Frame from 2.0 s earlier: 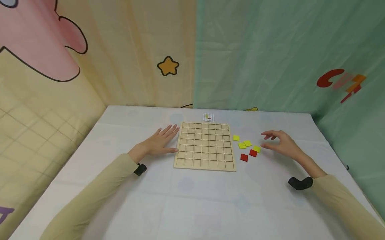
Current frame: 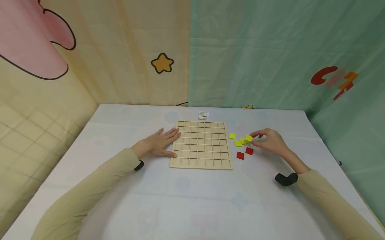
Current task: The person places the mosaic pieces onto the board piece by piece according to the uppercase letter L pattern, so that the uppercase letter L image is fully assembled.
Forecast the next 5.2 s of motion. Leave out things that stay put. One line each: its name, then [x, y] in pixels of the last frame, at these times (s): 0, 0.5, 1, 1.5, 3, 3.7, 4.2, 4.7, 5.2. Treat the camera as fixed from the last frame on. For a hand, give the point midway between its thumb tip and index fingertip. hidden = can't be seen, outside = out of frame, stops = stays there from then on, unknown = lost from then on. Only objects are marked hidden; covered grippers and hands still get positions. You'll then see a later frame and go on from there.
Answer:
yellow square tile: [248, 138] [234, 133] [221, 129] [207, 127] [194, 129] stops
right hand: [250, 139] [235, 134] [222, 130] [207, 128] [193, 129] [205, 124] [223, 123] [238, 130] [245, 139]

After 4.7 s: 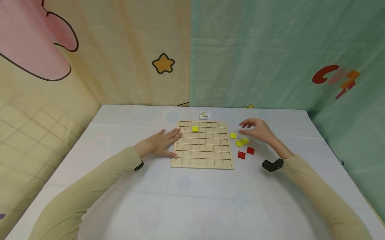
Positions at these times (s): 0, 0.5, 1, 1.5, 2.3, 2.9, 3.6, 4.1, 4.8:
yellow square tile: [245, 141] [245, 141] [245, 141] [245, 141] [246, 138] [238, 132] [221, 129] [209, 129] [196, 133]
right hand: [239, 128] [246, 138] [246, 142] [246, 142] [247, 140] [239, 134] [222, 131] [209, 130] [196, 134]

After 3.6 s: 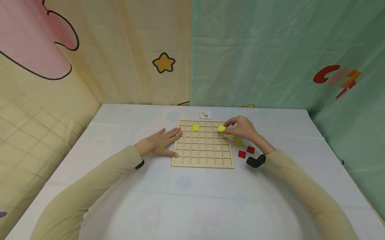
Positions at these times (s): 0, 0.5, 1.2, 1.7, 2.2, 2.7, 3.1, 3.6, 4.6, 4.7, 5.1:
yellow square tile: [221, 128] [209, 128] [197, 132] stops
right hand: [223, 130] [210, 130] [197, 133] [196, 135] [197, 133] [214, 124] [229, 123] [235, 129] [235, 136] stops

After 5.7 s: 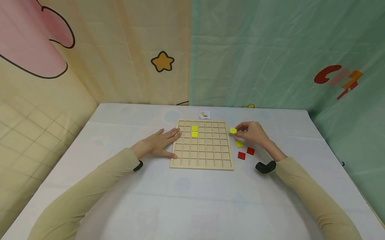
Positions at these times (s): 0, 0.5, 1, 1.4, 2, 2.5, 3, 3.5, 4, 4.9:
yellow square tile: [233, 131] [225, 131] [213, 131] [202, 134] [196, 140] stops
right hand: [235, 133] [226, 132] [213, 133] [203, 136] [196, 141] [195, 141] [195, 141] [195, 141] [201, 136] [237, 132]

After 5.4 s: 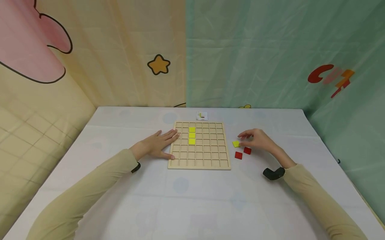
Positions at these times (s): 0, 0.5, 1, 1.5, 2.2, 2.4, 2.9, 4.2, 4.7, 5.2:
yellow square tile: [236, 144] [236, 144] [236, 144] [236, 143] [226, 139] [221, 139] [207, 139] [192, 147] stops
right hand: [239, 142] [238, 145] [238, 145] [239, 145] [228, 142] [223, 141] [209, 141] [192, 149] stops

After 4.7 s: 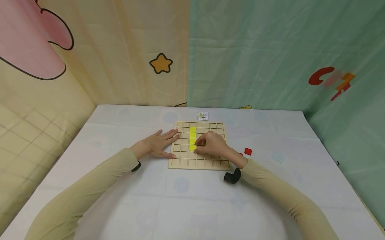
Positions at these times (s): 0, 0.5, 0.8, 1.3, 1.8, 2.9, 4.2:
red square tile: [241, 154] [241, 154] [241, 154] [241, 154] [241, 154] [240, 156] [218, 142]
right hand: [193, 149] [194, 149] [200, 145] [220, 140] [237, 147] [241, 157] [218, 144]

